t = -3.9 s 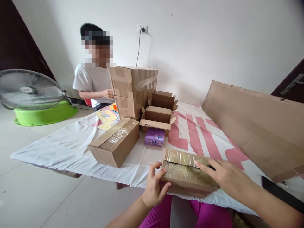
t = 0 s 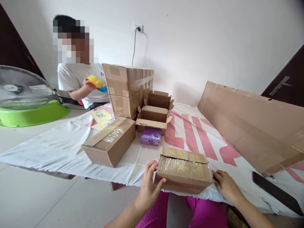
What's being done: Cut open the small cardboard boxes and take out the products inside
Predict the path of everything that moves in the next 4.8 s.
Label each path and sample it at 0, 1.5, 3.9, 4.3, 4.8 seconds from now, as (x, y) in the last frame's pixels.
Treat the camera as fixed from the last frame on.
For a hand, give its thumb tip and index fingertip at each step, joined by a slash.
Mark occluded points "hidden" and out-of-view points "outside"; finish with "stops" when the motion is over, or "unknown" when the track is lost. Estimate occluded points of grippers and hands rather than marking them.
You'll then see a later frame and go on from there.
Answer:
small taped cardboard box: (184, 170) (182, 174) (183, 180) (184, 174) (182, 173)
green utility knife: (215, 179) hidden (228, 184) (228, 184) hidden
left hand: (162, 177)/(159, 163) (152, 166)/(156, 166) (155, 172)/(161, 158) (160, 163)/(160, 150) (167, 159)/(166, 145)
right hand: (215, 177)/(209, 170) (202, 187)/(200, 178) (213, 186)/(206, 169) (215, 151)/(211, 149) (183, 148)/(182, 151)

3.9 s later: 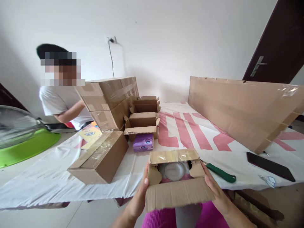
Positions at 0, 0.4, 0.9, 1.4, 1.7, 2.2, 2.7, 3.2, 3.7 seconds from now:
small taped cardboard box: (176, 178) (176, 172) (175, 171) (175, 171) (175, 172) (175, 174) stops
left hand: (146, 178)/(153, 162) (150, 167)/(151, 154) (157, 162)/(156, 148) (157, 163)/(156, 149) (156, 164)/(157, 150) (157, 165)/(158, 151) stops
right hand: (205, 176)/(198, 161) (201, 143)/(199, 141) (173, 146)/(172, 150) (171, 146)/(169, 146) (170, 146)/(170, 152) (175, 154)/(175, 160) (180, 158)/(180, 164) (189, 160)/(188, 166) (193, 160)/(193, 165)

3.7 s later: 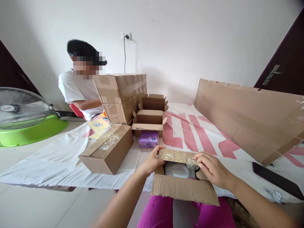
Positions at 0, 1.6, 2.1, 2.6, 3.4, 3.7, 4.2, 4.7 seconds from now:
small taped cardboard box: (181, 175) (183, 174) (183, 169) stops
left hand: (163, 163)/(165, 150) (167, 161)/(165, 148) (167, 144)/(164, 151) (163, 185)/(165, 166) (160, 165)/(160, 157) (161, 165)/(164, 164) (167, 172)/(166, 168) (170, 176)/(167, 167)

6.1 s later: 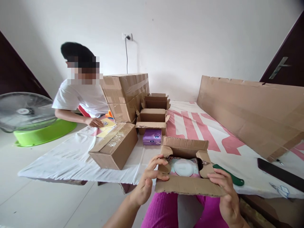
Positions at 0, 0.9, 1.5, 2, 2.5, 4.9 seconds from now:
pink wet wipes pack with white lid: (183, 168) (183, 168) (183, 168) (183, 168) (179, 166) (199, 163)
left hand: (156, 183)/(169, 182) (162, 164)/(159, 161) (167, 176)/(168, 148) (166, 181)/(165, 146) (168, 186)/(165, 147) unknown
right hand: (229, 197)/(212, 181) (213, 170)/(216, 170) (207, 170)/(205, 155) (219, 165)/(217, 149) (189, 171)/(183, 164) (209, 158)/(209, 155)

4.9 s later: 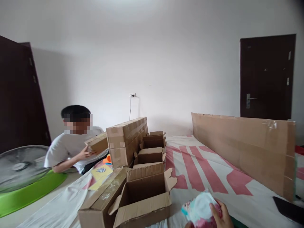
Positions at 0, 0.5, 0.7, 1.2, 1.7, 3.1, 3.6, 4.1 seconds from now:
small taped cardboard box: hidden hidden (149, 183) (150, 179) (150, 178) (152, 167) stops
pink wet wipes pack with white lid: (202, 211) (202, 212) (202, 212) (202, 213) (202, 214) hidden hidden (177, 212)

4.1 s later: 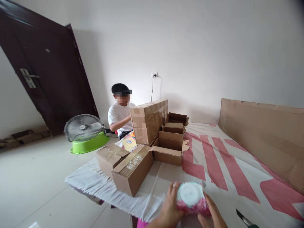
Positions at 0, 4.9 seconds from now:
left hand: (184, 210)/(179, 183) (185, 122)/(183, 121)

